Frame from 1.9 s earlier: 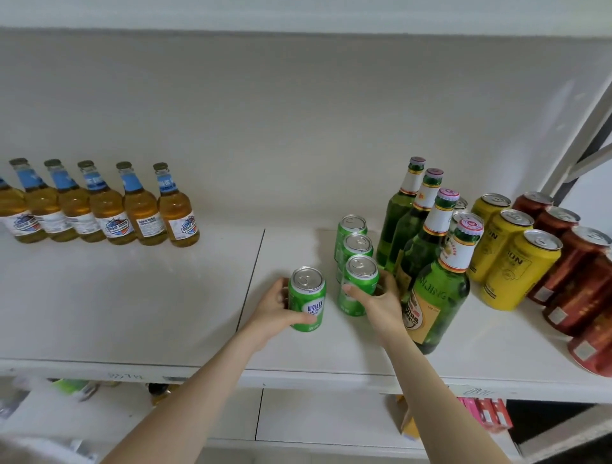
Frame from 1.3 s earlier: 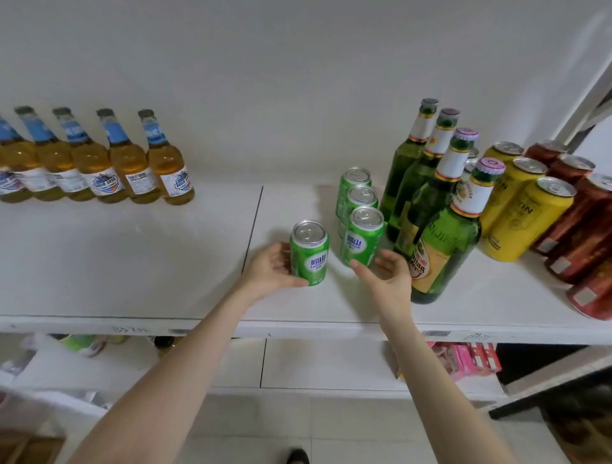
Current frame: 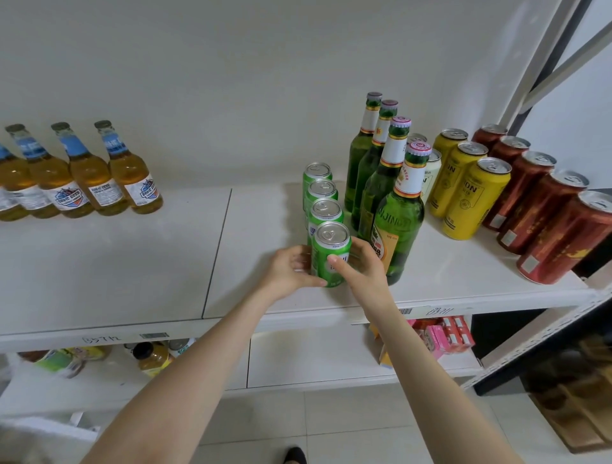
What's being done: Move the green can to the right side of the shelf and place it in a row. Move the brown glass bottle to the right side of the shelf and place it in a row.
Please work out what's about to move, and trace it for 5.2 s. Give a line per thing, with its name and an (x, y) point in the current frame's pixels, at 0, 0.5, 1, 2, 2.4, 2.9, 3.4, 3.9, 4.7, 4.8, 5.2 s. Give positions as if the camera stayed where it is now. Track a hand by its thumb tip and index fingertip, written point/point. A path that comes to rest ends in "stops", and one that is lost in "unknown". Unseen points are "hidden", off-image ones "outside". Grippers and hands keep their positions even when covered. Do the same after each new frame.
brown glass bottle with blue neck label: (134, 179) (134, 179) (134, 179) (134, 179) (134, 179) (134, 179) (134, 179) (133, 179) (127, 204) (122, 209) (118, 224)
brown glass bottle with blue neck label: (96, 181) (96, 181) (96, 181) (96, 181) (96, 181) (96, 181) (96, 181) (113, 180) (80, 206) (71, 212) (50, 230)
left hand: (323, 286)/(315, 259) (321, 287)/(314, 258) (283, 313)/(271, 282) (60, 340)/(58, 295) (57, 292)/(55, 254) (68, 229)/(56, 198) (101, 204)/(84, 181) (119, 190)/(111, 179) (93, 216)/(89, 201) (81, 221)/(85, 207) (58, 240)/(68, 226)
right hand: (329, 257)/(340, 240) (330, 257)/(343, 241) (330, 302)/(358, 276) (124, 330)/(165, 285) (111, 289)/(147, 252) (112, 229)/(140, 198) (119, 189)/(149, 165) (114, 181)/(142, 165) (111, 195)/(135, 187) (107, 198)/(131, 192) (101, 203)/(134, 203)

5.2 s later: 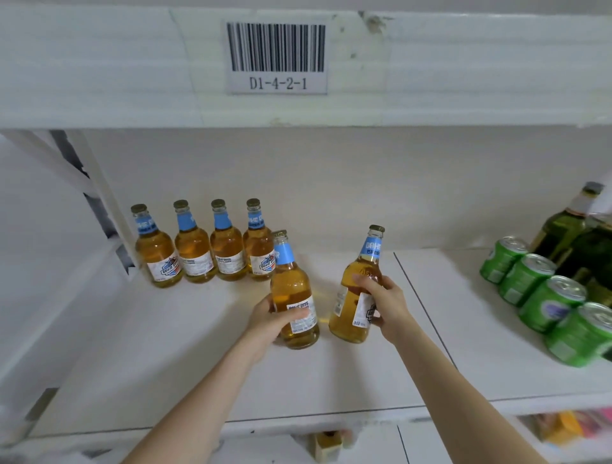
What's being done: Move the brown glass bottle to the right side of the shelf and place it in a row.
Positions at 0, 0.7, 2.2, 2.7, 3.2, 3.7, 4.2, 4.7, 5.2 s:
brown glass bottle with blue neck label: (358, 297) (482, 341) (474, 258) (470, 253) (468, 253) (468, 250) (465, 249) (464, 254) (464, 254)
brown glass bottle with blue neck label: (294, 301) (415, 344) (429, 258) (437, 254) (432, 254) (435, 250) stops
left hand: (308, 312)/(297, 296) (437, 359)/(412, 334) (442, 275)/(423, 254) (452, 272)/(428, 250) (435, 267)/(419, 252) (439, 263)/(419, 248) (439, 261)/(418, 247) (426, 272)/(406, 257) (423, 312)/(404, 283)
right hand: (353, 277)/(362, 275) (475, 322)/(481, 311) (463, 253)/(475, 242) (460, 252)/(474, 235) (463, 266)/(474, 253) (463, 262)/(473, 250) (462, 261)/(471, 249) (465, 270)/(478, 264) (475, 320)/(488, 286)

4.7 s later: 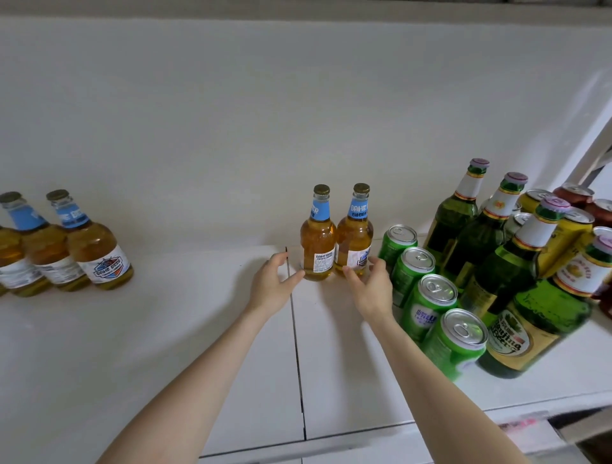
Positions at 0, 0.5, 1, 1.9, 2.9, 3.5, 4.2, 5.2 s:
brown glass bottle with blue neck label: (98, 251) (98, 251) (98, 251) (98, 251) (98, 251) (98, 252) (105, 257) (75, 320)
brown glass bottle with blue neck label: (55, 253) (55, 253) (55, 253) (55, 253) (55, 253) (63, 251) (70, 261) outside
left hand: (302, 271)/(286, 253) (280, 323)/(266, 288) outside/(232, 402) outside (36, 306)/(17, 269) (73, 265)/(61, 247) (79, 270)/(76, 254) outside
right hand: (345, 267)/(366, 259) (339, 330)/(360, 288) (310, 461)/(332, 390) outside/(91, 417) (90, 296)/(124, 258) (88, 255)/(118, 233) (94, 262)/(114, 238) (62, 309)/(93, 302)

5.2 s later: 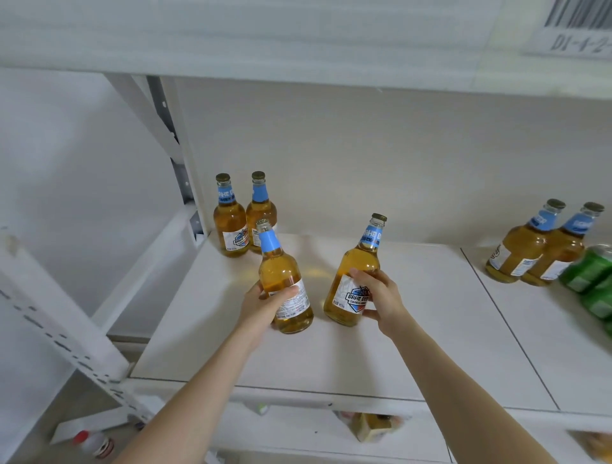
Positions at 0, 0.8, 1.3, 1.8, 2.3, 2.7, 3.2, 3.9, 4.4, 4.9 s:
brown glass bottle with blue neck label: (354, 281) (369, 348) (521, 402) outside outside outside (589, 288) (584, 288) (577, 285) (570, 276)
brown glass bottle with blue neck label: (284, 288) (264, 348) (399, 388) (572, 400) (577, 323) (553, 288) (541, 284) (529, 284) (530, 280) (525, 273)
left hand: (297, 288)/(285, 280) (279, 345)/(269, 334) (416, 390)/(395, 367) (594, 404)/(558, 381) (601, 335)/(564, 311) (583, 307)/(533, 279) (569, 305)/(524, 274) (537, 316)/(510, 286) (537, 302)/(508, 277) (532, 295)/(506, 273)
right hand: (350, 271)/(354, 270) (366, 334)/(369, 328) (519, 385)/(506, 371) outside outside (601, 292)/(600, 274) (573, 293)/(585, 273) (576, 313)/(592, 290) (575, 301)/(586, 283) (567, 291)/(583, 274)

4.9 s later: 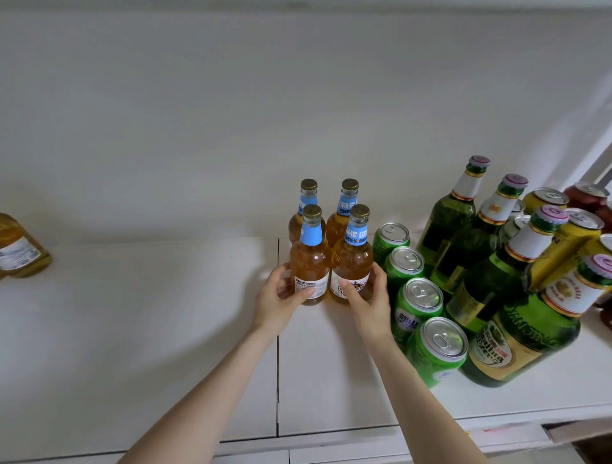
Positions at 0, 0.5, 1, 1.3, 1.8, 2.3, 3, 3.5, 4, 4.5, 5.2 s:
brown glass bottle with blue neck label: (13, 246) (13, 246) (13, 246) (13, 246) (13, 246) (13, 246) (13, 246) (13, 246) (11, 240) outside outside
left hand: (312, 290)/(295, 266) (312, 290)/(295, 265) (294, 328)/(274, 295) (274, 363)/(253, 316) (146, 442)/(135, 375) outside outside outside outside outside outside
right hand: (342, 282)/(364, 260) (342, 283)/(366, 260) (337, 322)/(363, 286) (322, 357)/(349, 308) (214, 423)/(247, 361) (56, 434)/(95, 367) outside outside outside/(30, 227) outside/(12, 237) outside

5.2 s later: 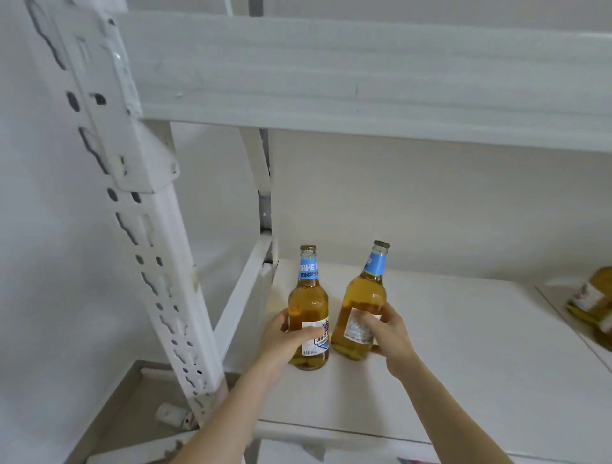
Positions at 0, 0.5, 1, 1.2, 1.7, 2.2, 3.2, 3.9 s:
brown glass bottle with blue neck label: (361, 312) (376, 358) (449, 395) (517, 415) outside outside outside outside
brown glass bottle with blue neck label: (309, 320) (300, 359) (355, 390) (409, 413) (574, 442) outside outside outside
left hand: (326, 329)/(311, 312) (316, 374)/(304, 350) (376, 407)/(357, 377) (434, 434)/(407, 399) outside/(558, 423) outside outside outside
right hand: (353, 310)/(360, 302) (368, 351)/(376, 339) (435, 386)/(442, 372) (500, 405)/(505, 389) outside outside outside outside

